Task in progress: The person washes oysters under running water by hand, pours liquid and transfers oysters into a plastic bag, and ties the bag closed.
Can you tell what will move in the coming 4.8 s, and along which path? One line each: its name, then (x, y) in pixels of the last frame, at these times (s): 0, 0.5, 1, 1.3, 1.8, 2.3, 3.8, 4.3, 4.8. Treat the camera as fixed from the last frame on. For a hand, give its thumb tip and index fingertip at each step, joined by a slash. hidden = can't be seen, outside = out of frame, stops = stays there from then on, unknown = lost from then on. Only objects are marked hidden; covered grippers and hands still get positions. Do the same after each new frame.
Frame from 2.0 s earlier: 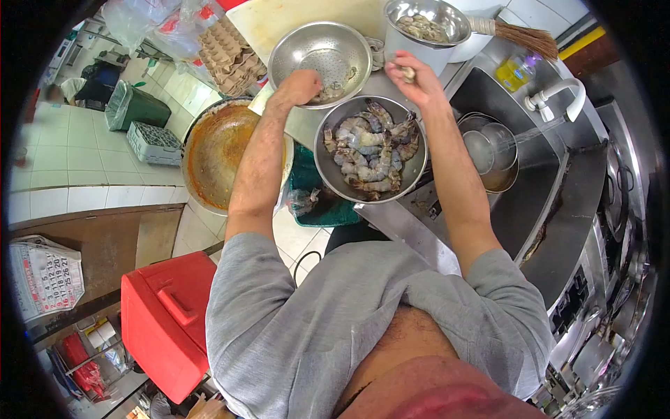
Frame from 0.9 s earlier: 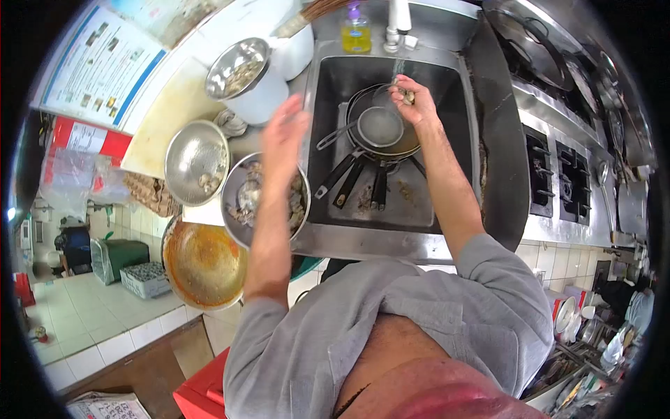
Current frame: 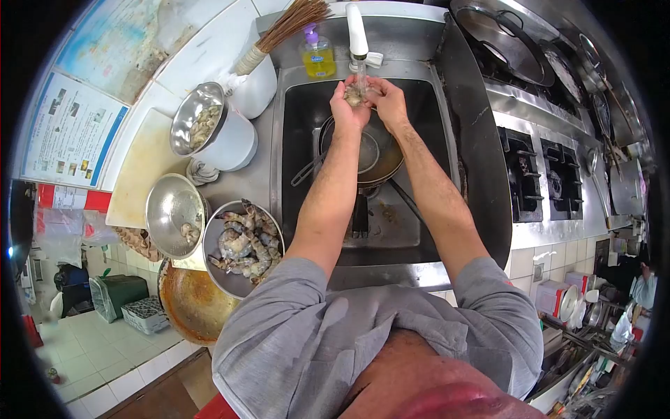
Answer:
handful of shucked oysters: (355, 95) (356, 95) (354, 97) (355, 101) (357, 100) (360, 104) (378, 111) (370, 111) (372, 120)
left hand: (340, 83)/(355, 76) (344, 83)/(359, 76) (342, 84)/(356, 76) (346, 85)/(359, 78) (344, 85)/(361, 75) (338, 84)/(357, 75) (363, 95)/(362, 88) (361, 93)/(364, 90) (357, 98)/(361, 97)
right hand: (364, 92)/(364, 83) (360, 103)/(363, 95) (363, 92)/(367, 87) (364, 90)/(365, 99) (365, 88)/(368, 94) (370, 91)/(369, 96) (373, 99)/(374, 102) (361, 102)/(362, 101) (368, 100)/(365, 105)

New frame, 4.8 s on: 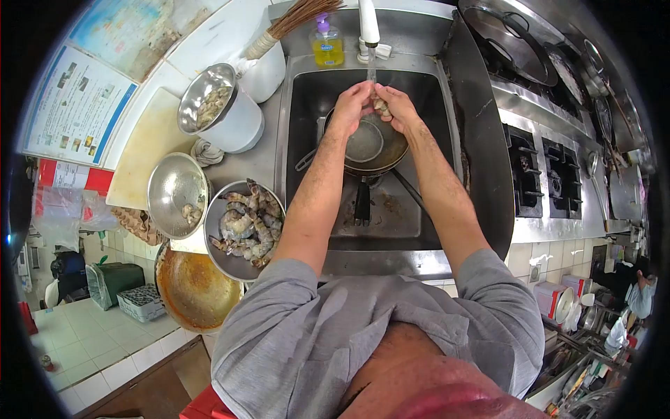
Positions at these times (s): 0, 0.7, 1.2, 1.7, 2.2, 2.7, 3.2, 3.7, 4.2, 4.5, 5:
handful of shucked oysters: (380, 107) (319, 102) (204, 103) (205, 110) hidden hidden hidden hidden hidden hidden hidden
small pale oyster: hidden hidden hidden (253, 147) (259, 137) (181, 114) hidden hidden hidden hidden hidden
shucked oyster: hidden hidden hidden hidden (185, 220) (188, 217) (177, 160) (367, 89) (368, 91) (354, 108) (193, 81)
left hand: (367, 85)/(370, 85) (306, 84)/(304, 79) (194, 99)/(189, 96) (200, 106)/(192, 100) (175, 197)/(171, 187) (187, 212)/(187, 204) (187, 158)/(188, 149) (368, 88)/(367, 78) (340, 97)/(335, 85) (263, 138)/(258, 124) (191, 219)/(188, 207)
right hand: (377, 87)/(374, 92) (311, 87)/(307, 86) (199, 94)/(199, 86) (191, 103)/(199, 99) (267, 142)/(266, 138) (202, 104)/(207, 93) (205, 144)/(206, 140) (371, 83)/(372, 83) (363, 77)/(362, 85) (351, 97)/(350, 96) (197, 80)/(198, 77)

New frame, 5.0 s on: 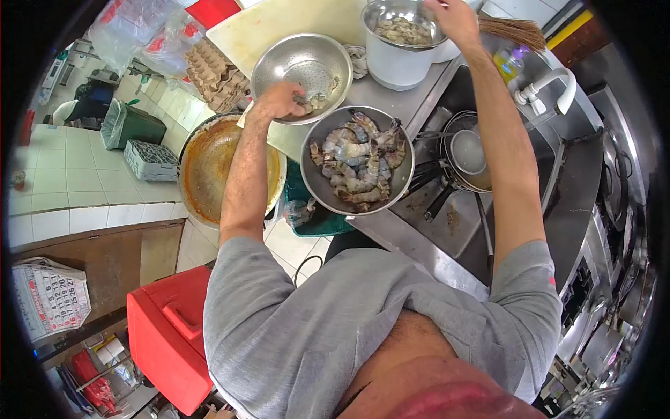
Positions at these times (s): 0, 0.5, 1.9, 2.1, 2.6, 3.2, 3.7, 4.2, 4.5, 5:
handful of shucked oysters: (307, 102) (302, 105) (306, 110) (305, 110) (308, 113) (302, 116) (298, 113) (388, 83) (495, 122) (537, 152)
left hand: (298, 109)/(301, 95) (301, 107)/(305, 99) (277, 86)/(273, 83) (278, 87)/(272, 83) (276, 87)/(271, 82) (274, 86)/(268, 83) (274, 85)/(267, 82) (368, 69)/(367, 59) (481, 106)/(481, 98) (504, 117)/(502, 109)
right hand: (429, 5)/(427, 3) (312, 105)/(313, 99) (306, 110)/(304, 109) (304, 112)/(304, 110) (304, 109)/(309, 111) (292, 122)/(292, 123) (287, 124)/(285, 118) (376, 64)/(374, 66) (488, 104)/(487, 105) (535, 135)/(533, 133)

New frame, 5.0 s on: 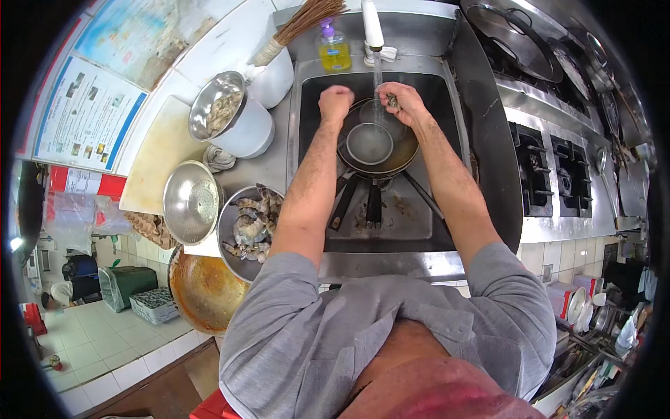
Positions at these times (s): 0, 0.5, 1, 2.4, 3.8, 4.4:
handful of shucked oysters: (393, 102) (387, 97) (388, 94) (378, 93) (371, 85) (342, 72)
left hand: (354, 97)/(349, 92) (380, 80)/(386, 79) (365, 82)/(370, 82) (367, 78)/(371, 79) (365, 72)/(368, 70) (344, 63)/(345, 60)
right hand: (382, 88)/(379, 89) (379, 86)/(375, 86) (383, 81)/(382, 82) (385, 78)/(380, 76) (400, 81)/(398, 76) (362, 60)/(357, 58)

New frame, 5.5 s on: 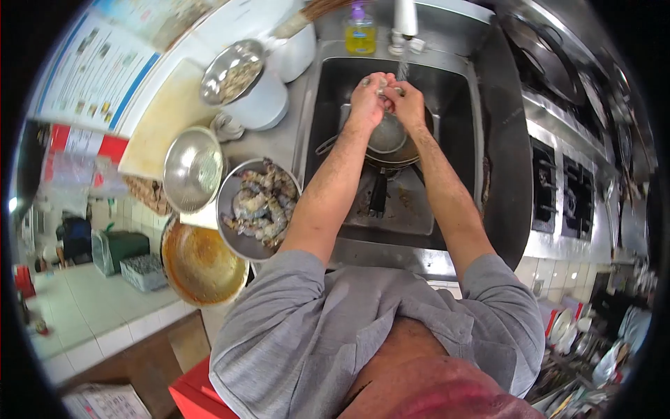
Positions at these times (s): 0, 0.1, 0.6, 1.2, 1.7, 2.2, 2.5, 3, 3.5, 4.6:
handful of shucked oysters: (379, 87) (374, 89) (326, 87) (408, 70) (387, 60) (377, 74) (409, 72) (363, 113) (222, 77) hidden
left hand: (375, 75)/(384, 75) (371, 76)/(376, 77) (315, 74)/(319, 69) (414, 62)/(415, 58) (395, 61)/(397, 61) (386, 70)/(389, 70) (415, 57)/(416, 63) (357, 118)/(352, 119) (223, 70)/(219, 72) (178, 203)/(171, 202)
right hand: (384, 91)/(386, 90) (374, 95)/(377, 90) (325, 96)/(329, 89) (410, 74)/(407, 70) (394, 66)/(392, 68) (406, 72)/(400, 69) (405, 85)/(402, 86) (381, 118)/(380, 121) (218, 62)/(220, 56) (213, 171)/(213, 168)

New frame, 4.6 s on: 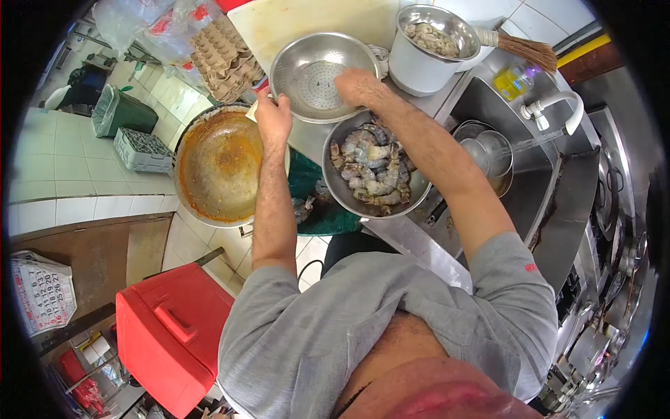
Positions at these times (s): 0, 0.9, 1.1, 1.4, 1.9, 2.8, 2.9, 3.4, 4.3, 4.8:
small oyster piece: (349, 98) (521, 143) (528, 137) (525, 143) (543, 127) hidden hidden hidden hidden hidden
left hand: (281, 95)/(270, 89) (285, 93)/(269, 93) (289, 97)/(268, 93) (291, 102)/(267, 96) (305, 77)/(288, 68) (379, 94)/(371, 77) (364, 101)/(357, 84) (286, 185)/(276, 178) (481, 300)/(484, 279) (541, 373)/(547, 365)
right hand: (348, 92)/(347, 89) (529, 144)/(527, 137) (533, 140)/(528, 137) (537, 137)/(531, 136) (560, 126)/(553, 121) (497, 31)/(493, 32) (478, 37)/(476, 29) (547, 121)/(543, 122) (559, 280)/(557, 273) (530, 387)/(531, 383)

